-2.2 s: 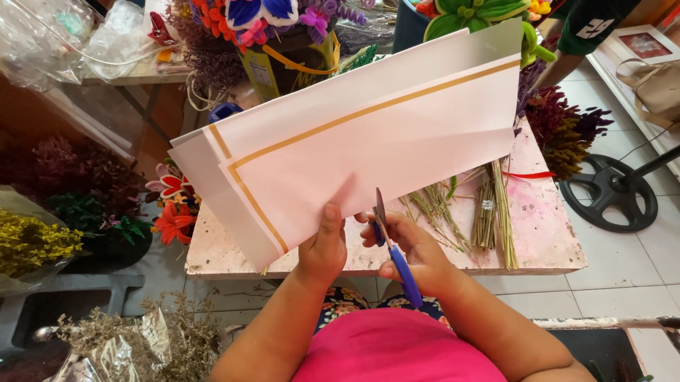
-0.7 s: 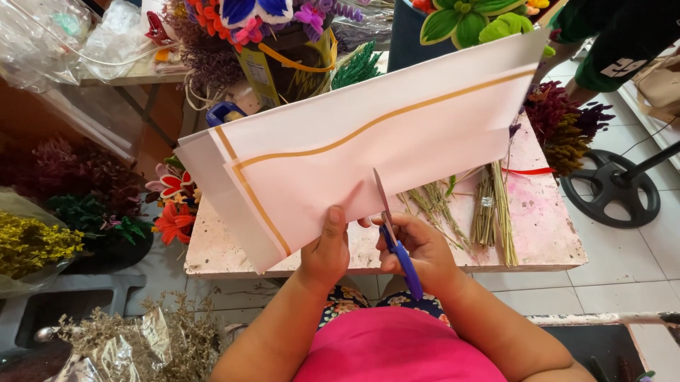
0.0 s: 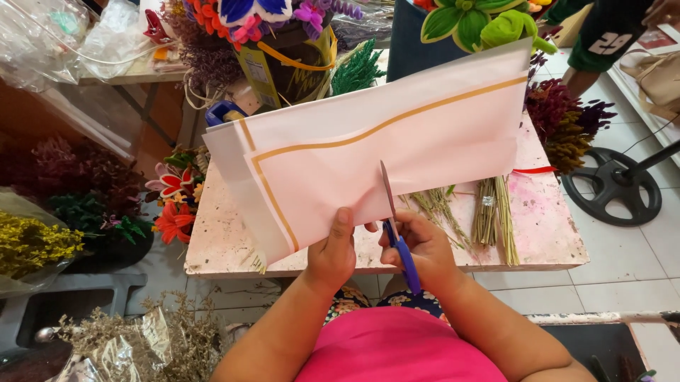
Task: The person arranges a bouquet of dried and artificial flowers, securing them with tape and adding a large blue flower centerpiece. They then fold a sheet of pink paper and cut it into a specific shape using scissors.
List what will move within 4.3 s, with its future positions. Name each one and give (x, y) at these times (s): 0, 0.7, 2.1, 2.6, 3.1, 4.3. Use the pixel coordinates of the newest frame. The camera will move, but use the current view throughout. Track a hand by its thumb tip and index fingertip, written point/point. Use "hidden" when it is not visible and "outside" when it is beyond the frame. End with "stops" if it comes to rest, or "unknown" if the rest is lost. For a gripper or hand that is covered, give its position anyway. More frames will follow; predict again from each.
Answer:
blue-handled scissors: (396, 230) (399, 225) (408, 221) (409, 217) (415, 213) (392, 204)
folded pink paper with gold border: (359, 152) (367, 155) (371, 178) (365, 181) (369, 182) (352, 189)
left hand: (343, 213)/(364, 208) (355, 214)/(373, 210) (374, 230)/(373, 213) (379, 224)/(376, 217) (376, 225)/(380, 230) (360, 221)/(378, 236)
right hand: (383, 260)/(387, 217) (385, 253)/(393, 211) (378, 246)/(389, 201) (382, 242)/(395, 198) (381, 240)/(395, 193) (375, 216)/(381, 193)

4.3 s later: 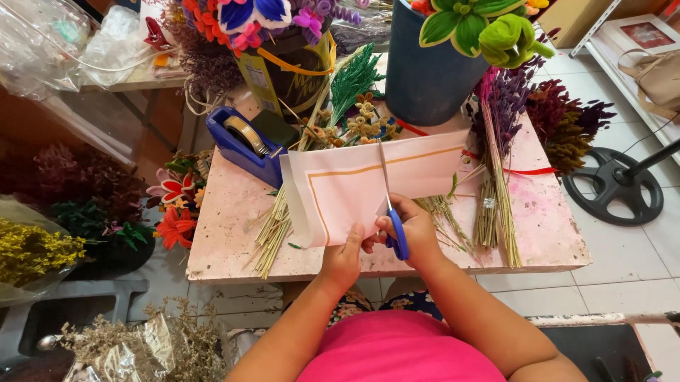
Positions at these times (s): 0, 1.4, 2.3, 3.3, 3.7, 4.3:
blue-handled scissors: (390, 206) (449, 176) (461, 180) (405, 224) (392, 239) (394, 236)
folded pink paper with gold border: (351, 192) (370, 170) (378, 162) (329, 130) (332, 138) (334, 142)
left hand: (359, 223)/(377, 238) (362, 204)/(357, 185) (401, 231)/(391, 207) (331, 186)/(334, 170) (332, 191)/(338, 178) (329, 193)/(341, 189)
right hand: (374, 218)/(379, 195) (407, 181)/(434, 163) (417, 182)/(446, 167) (379, 250)/(390, 206) (369, 266)/(376, 219) (372, 266)/(380, 218)

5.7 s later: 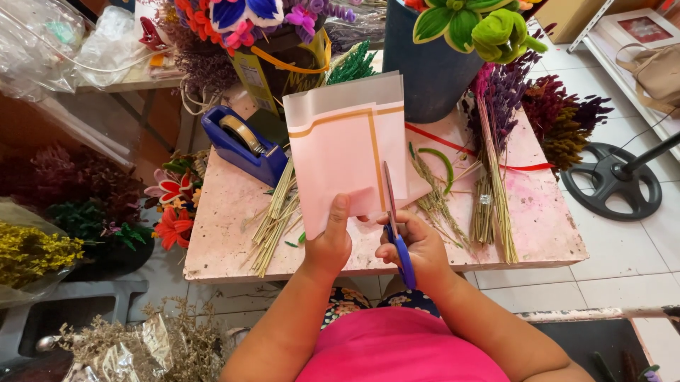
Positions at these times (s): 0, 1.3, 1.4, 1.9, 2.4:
blue-handled scissors: (394, 229) (403, 217) (407, 214) (410, 211) (411, 207)
folded pink paper with gold border: (347, 153) (372, 164) (378, 169) (384, 174) (386, 178)
left hand: (341, 204)/(347, 194) (358, 207)/(374, 221) (361, 208)/(377, 223) (369, 214)/(381, 228) (370, 220)/(378, 230)
right hand: (378, 252)/(381, 221) (381, 238)/(389, 207) (384, 236)/(393, 206) (385, 233)/(395, 204) (387, 229)/(399, 201)

